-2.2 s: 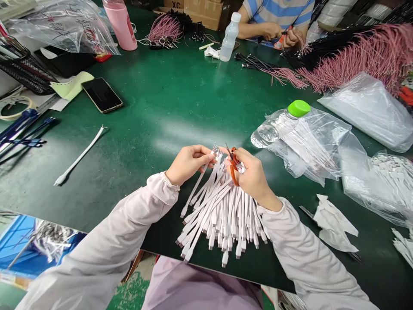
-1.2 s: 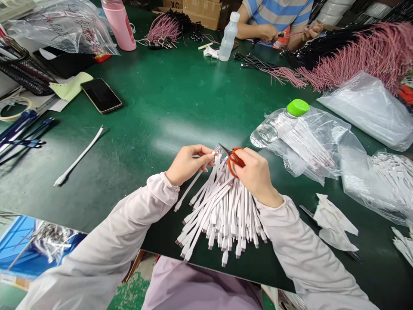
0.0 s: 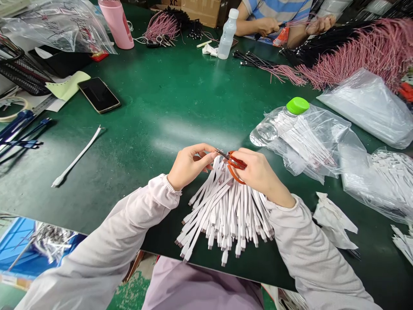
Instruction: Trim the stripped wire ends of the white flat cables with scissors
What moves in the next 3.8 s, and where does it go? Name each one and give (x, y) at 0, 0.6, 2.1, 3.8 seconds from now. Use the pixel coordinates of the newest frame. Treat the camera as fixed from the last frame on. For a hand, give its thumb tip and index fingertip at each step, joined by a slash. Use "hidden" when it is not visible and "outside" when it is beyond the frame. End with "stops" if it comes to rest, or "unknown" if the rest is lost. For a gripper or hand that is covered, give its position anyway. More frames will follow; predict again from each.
red-handled scissors: (232, 162) (266, 167) hidden (301, 189)
bundle of white flat cables: (239, 211) (239, 211) (246, 127) (271, 273)
bundle of white flat cables: (210, 208) (210, 208) (208, 191) (211, 148)
single white flat cable: (213, 160) (201, 184) hidden hidden
left hand: (218, 155)/(218, 156) (218, 151)/(218, 151) (225, 217)/(238, 201) (277, 279)/(276, 276)
right hand: (233, 162)/(234, 169) (260, 170)/(263, 169) (230, 139)/(229, 135) (274, 262)/(253, 242)

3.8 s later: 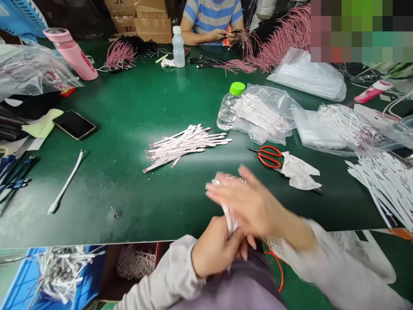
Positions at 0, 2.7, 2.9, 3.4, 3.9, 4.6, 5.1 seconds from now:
bundle of white flat cables: (228, 209) (239, 146) (229, 155) (221, 167) stops
left hand: (245, 219)/(250, 222) (232, 170)/(244, 182) (234, 179)/(235, 180) (227, 182)/(224, 186) (225, 186)/(224, 191) (228, 187)/(222, 188) (222, 185)/(221, 187)
right hand: (240, 208)/(223, 200) (228, 171)/(212, 168) (224, 160)/(221, 158) (229, 166)/(228, 180) (228, 166)/(228, 174) (225, 171)/(223, 176) (224, 171)/(219, 172)

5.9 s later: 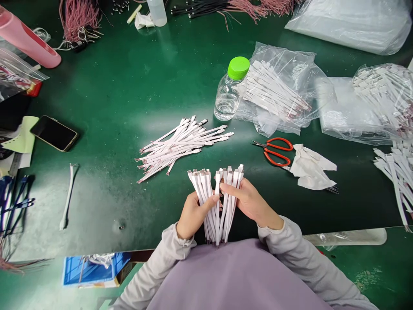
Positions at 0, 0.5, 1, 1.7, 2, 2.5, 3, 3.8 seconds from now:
left hand: (219, 196)/(218, 200) (217, 195)/(215, 190) (217, 196)/(215, 193) (212, 193)/(213, 186) (217, 197)/(213, 191) (216, 195)/(215, 194) (215, 192)/(210, 191) (216, 190)/(211, 185)
right hand: (222, 185)/(219, 185) (219, 186)/(222, 187) (219, 184)/(219, 185) (218, 186)/(222, 186) (218, 187)/(216, 186) (216, 186)/(225, 194) (217, 183)/(225, 194) (218, 181)/(222, 190)

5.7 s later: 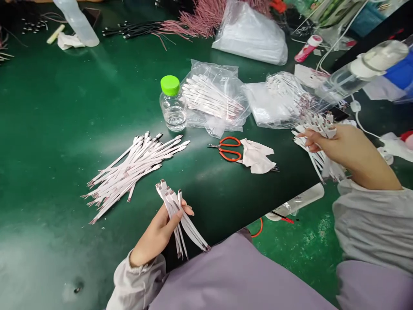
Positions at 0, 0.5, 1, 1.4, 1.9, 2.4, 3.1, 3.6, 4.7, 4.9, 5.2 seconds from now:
bundle of white flat cables: (178, 215) (183, 213) (184, 211) (198, 209) stops
left hand: (186, 208)/(189, 206) (193, 202)/(187, 188) (197, 204)/(190, 195) (199, 206)/(195, 202) (188, 207)/(186, 199) (196, 214)/(189, 201) (187, 211)/(192, 206) (185, 211)/(187, 208) (184, 210)/(186, 226) (186, 211)/(189, 213) (187, 210)/(186, 208)

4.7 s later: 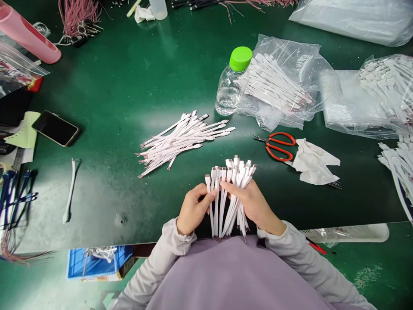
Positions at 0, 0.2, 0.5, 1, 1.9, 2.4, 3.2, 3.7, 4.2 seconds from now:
bundle of white flat cables: (229, 195) (229, 194) (229, 194) (228, 193) (228, 192) (250, 177) (250, 178) (229, 190) (229, 192)
left hand: (218, 190)/(215, 205) (221, 192)/(221, 195) (222, 191)/(219, 189) (214, 184)/(215, 187) (219, 185)/(210, 177) (219, 185)/(219, 191) (219, 185)/(219, 192) (222, 182)/(223, 172) (219, 181)/(226, 174)
right hand: (222, 183)/(222, 183) (220, 186)/(224, 185) (220, 180)/(225, 184) (220, 179)/(222, 181) (224, 174)/(222, 178) (233, 180)/(238, 182) (231, 182)/(239, 189) (224, 173)/(221, 170) (225, 179)/(222, 178)

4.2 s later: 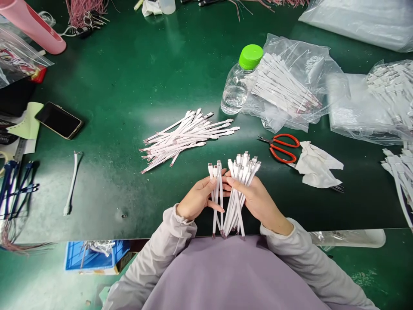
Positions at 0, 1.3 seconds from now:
left hand: (222, 179)/(229, 173) (245, 200)/(249, 201)
right hand: (229, 177)/(226, 176) (240, 178)/(224, 171)

